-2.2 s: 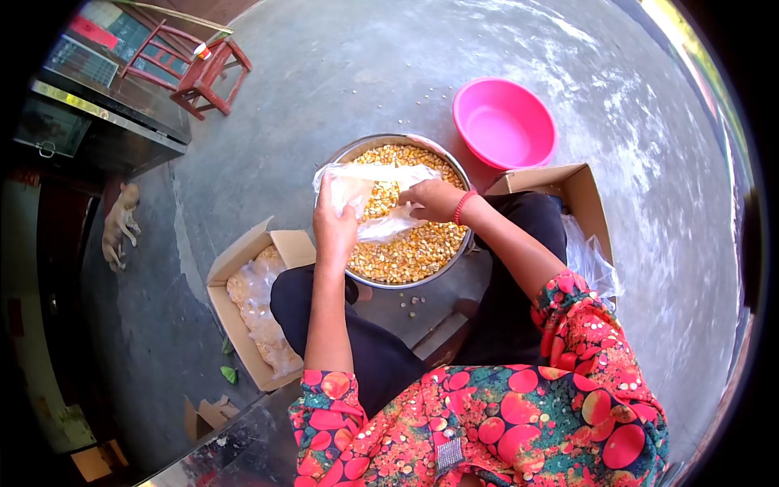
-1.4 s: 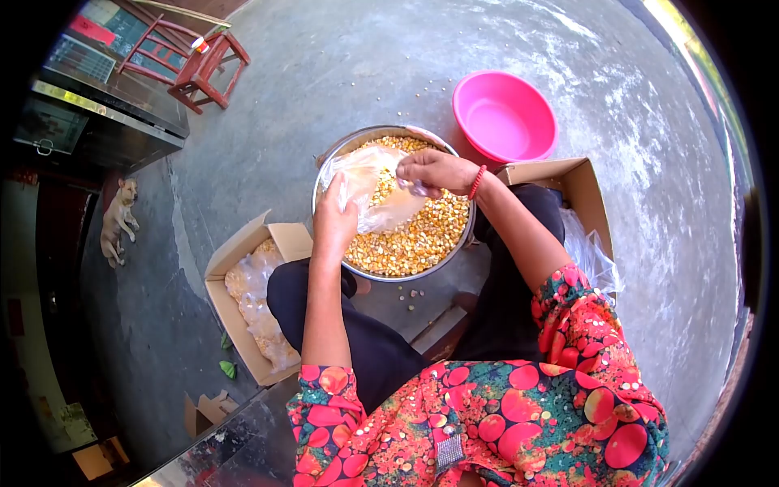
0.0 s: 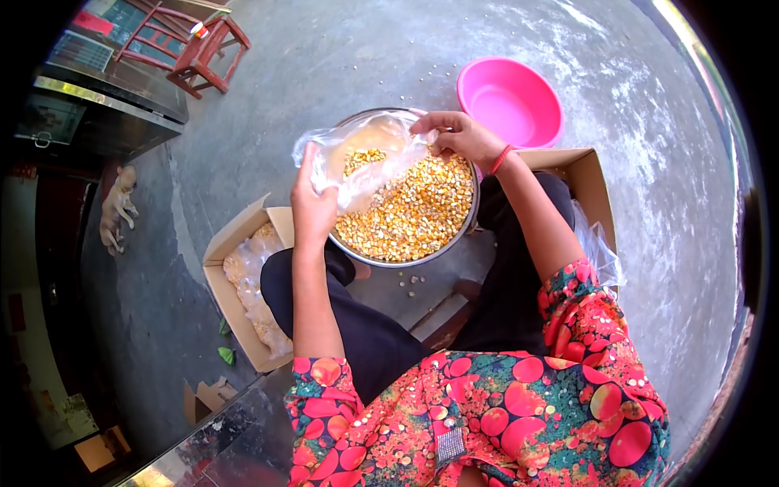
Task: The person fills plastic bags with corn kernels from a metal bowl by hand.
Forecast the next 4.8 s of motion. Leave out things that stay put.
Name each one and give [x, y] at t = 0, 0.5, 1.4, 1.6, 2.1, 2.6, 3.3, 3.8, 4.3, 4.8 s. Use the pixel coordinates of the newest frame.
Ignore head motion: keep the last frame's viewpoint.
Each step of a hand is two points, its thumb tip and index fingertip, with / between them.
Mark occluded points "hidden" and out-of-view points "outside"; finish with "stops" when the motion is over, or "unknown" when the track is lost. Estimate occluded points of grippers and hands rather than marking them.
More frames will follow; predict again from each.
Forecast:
clear plastic bag with corn kernels: [363, 158] [373, 161] [367, 171] [369, 163] [359, 169] [360, 163] [366, 161] [373, 166] [373, 171] [379, 175]
left hand: [327, 183]/[306, 143] [343, 192]/[330, 159] [382, 208]/[345, 158] [373, 198]/[328, 152] [346, 194]/[311, 155] [330, 184]/[302, 158] [329, 182]/[304, 147] [333, 180]/[310, 155] [336, 174]/[342, 192] [336, 171]/[343, 177]
right hand: [435, 143]/[416, 134] [412, 182]/[418, 164] [382, 116]/[372, 129] [355, 161]/[354, 158] [423, 204]/[420, 199] [410, 212]/[411, 199] [402, 184]/[406, 193] [406, 185]/[409, 194] [409, 139]/[405, 151] [355, 157]/[351, 163]

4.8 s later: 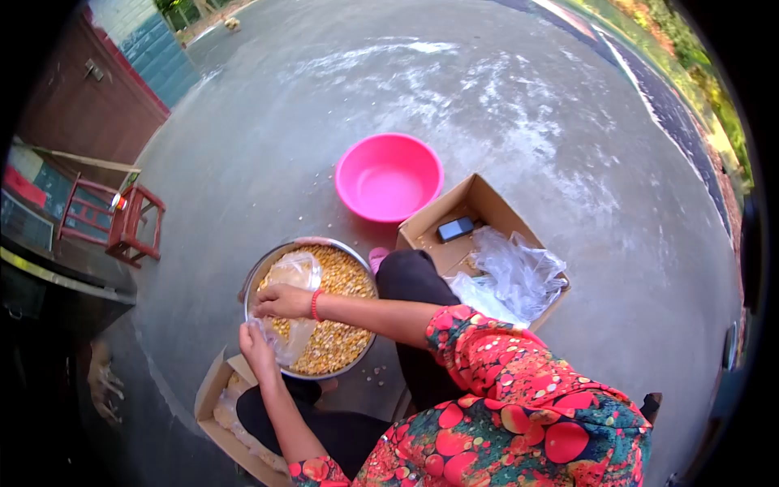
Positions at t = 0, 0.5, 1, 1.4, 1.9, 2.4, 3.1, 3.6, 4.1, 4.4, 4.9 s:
clear plastic bag with corn kernels: [286, 310] [279, 314] [250, 303] [261, 314] [274, 314] [276, 317] [277, 313] [278, 320] [278, 311] stops
left hand: [253, 322]/[260, 323] [236, 327]/[242, 327] [197, 327]/[190, 318] [218, 327]/[222, 326] [222, 330]/[229, 327] [250, 326]/[245, 322] [233, 323]/[244, 322] [229, 328]/[237, 327] [254, 329]/[240, 320] [250, 327]/[249, 323] [237, 326]/[243, 320]
right hand: [256, 310]/[257, 313] [302, 283]/[295, 271] [249, 253]/[237, 257] [271, 276]/[274, 290] [281, 268]/[277, 279] [287, 302]/[286, 297] [283, 260]/[280, 271] [286, 307]/[285, 294] [286, 266]/[284, 272] [287, 260]/[284, 268] [280, 273]/[281, 281]

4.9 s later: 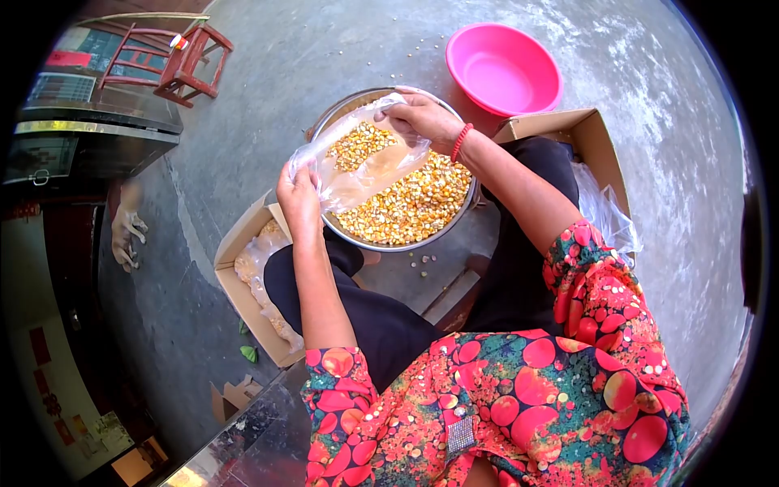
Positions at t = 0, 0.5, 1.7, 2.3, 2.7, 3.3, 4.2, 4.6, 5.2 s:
clear plastic bag with corn kernels: [362, 155] [365, 160] [362, 152] [347, 144] [338, 132] [356, 145] [361, 137] stops
left hand: [302, 163]/[311, 158] [323, 159]/[323, 158] [310, 166]/[307, 155] [293, 141]/[302, 131] [289, 140]/[299, 133] [313, 152]/[305, 142] [314, 158]/[314, 131] [339, 170]/[338, 161] [348, 166]/[340, 152]
right hand: [381, 111]/[376, 121] [397, 141]/[398, 131] [386, 104]/[382, 113] [361, 105]/[352, 110] [354, 96]/[348, 107] [379, 108]/[376, 89] [381, 129]/[361, 117] [391, 129]/[376, 127] [381, 127]/[373, 123]

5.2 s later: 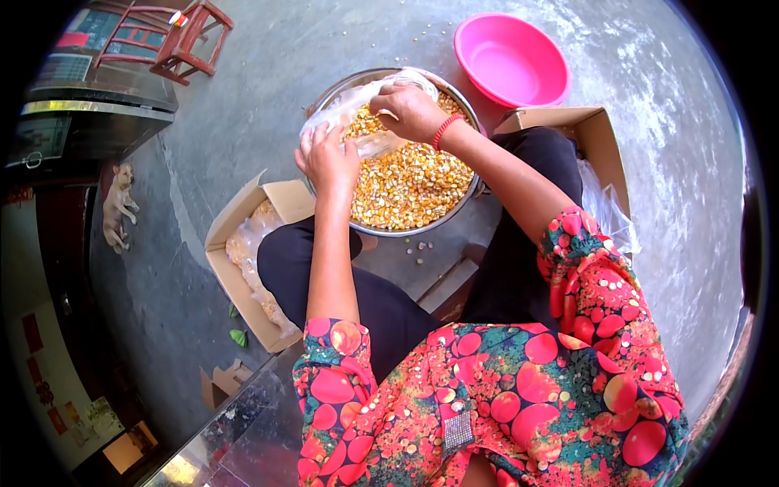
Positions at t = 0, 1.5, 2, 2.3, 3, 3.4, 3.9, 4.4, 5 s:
left hand: [350, 146]/[342, 131] [336, 153]/[324, 119] stops
right hand: [387, 108]/[379, 103] [374, 135]/[361, 127] [397, 199]/[381, 189] [387, 187]/[382, 191] [372, 124]/[365, 118] [402, 203]/[383, 186] [388, 192]/[389, 191] [359, 127]/[352, 119] [387, 208]/[373, 190]

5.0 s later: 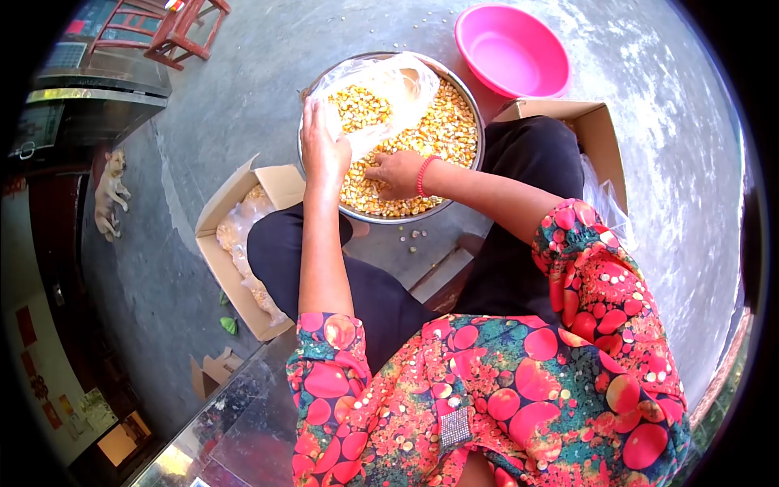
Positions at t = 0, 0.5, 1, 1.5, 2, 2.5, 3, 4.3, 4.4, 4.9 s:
clear plastic bag with corn kernels: [370, 103] [371, 104] [366, 107] [371, 104] [370, 105] [370, 106] [370, 107] [368, 105] [366, 112] [380, 118]
right hand: [382, 194]/[368, 175] [382, 182]/[388, 181] [361, 115]/[352, 104] [400, 183]/[381, 168] [388, 174]/[387, 175] [368, 109]/[355, 100] [415, 66]/[411, 46] [380, 97]/[364, 84] [379, 103]/[362, 90] [371, 140]/[340, 128]

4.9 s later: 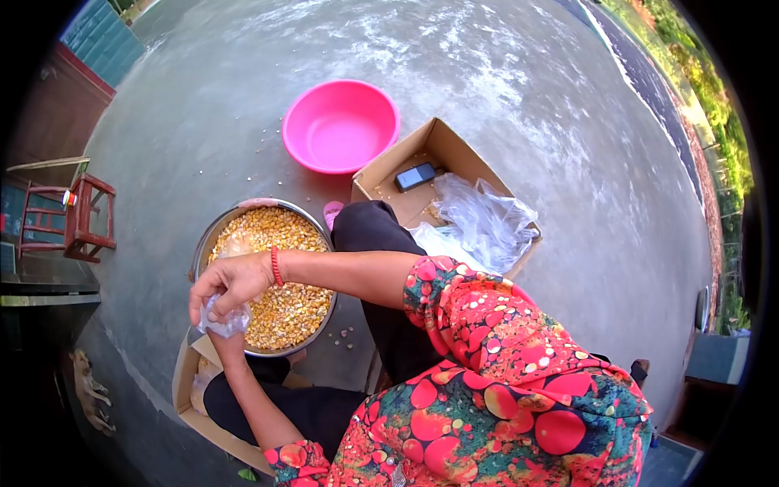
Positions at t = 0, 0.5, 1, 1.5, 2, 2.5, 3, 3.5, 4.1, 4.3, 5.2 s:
clear plastic bag with corn kernels: [229, 292] [217, 286] [210, 280] [224, 314] [229, 286] [211, 305] [228, 287] [208, 335] [223, 347] [204, 304] [241, 272]
left hand: [237, 301]/[211, 281] [194, 299]/[196, 284] [227, 304]/[192, 279] [284, 306]/[256, 293] [254, 283]/[252, 273] [223, 290]/[226, 282] [240, 298]/[239, 292] [230, 313]/[230, 308] [256, 303]/[262, 297] [269, 296]/[278, 291] [232, 292]/[250, 301]
right hand: [220, 323]/[199, 324] [246, 275]/[219, 262] [217, 281]/[211, 276] [226, 321]/[226, 319] [235, 297]/[205, 272] [275, 310]/[239, 277] [248, 329]/[226, 318] [227, 323]/[221, 324] [240, 327]/[236, 324] [224, 310]/[222, 314] [236, 151]/[236, 134]

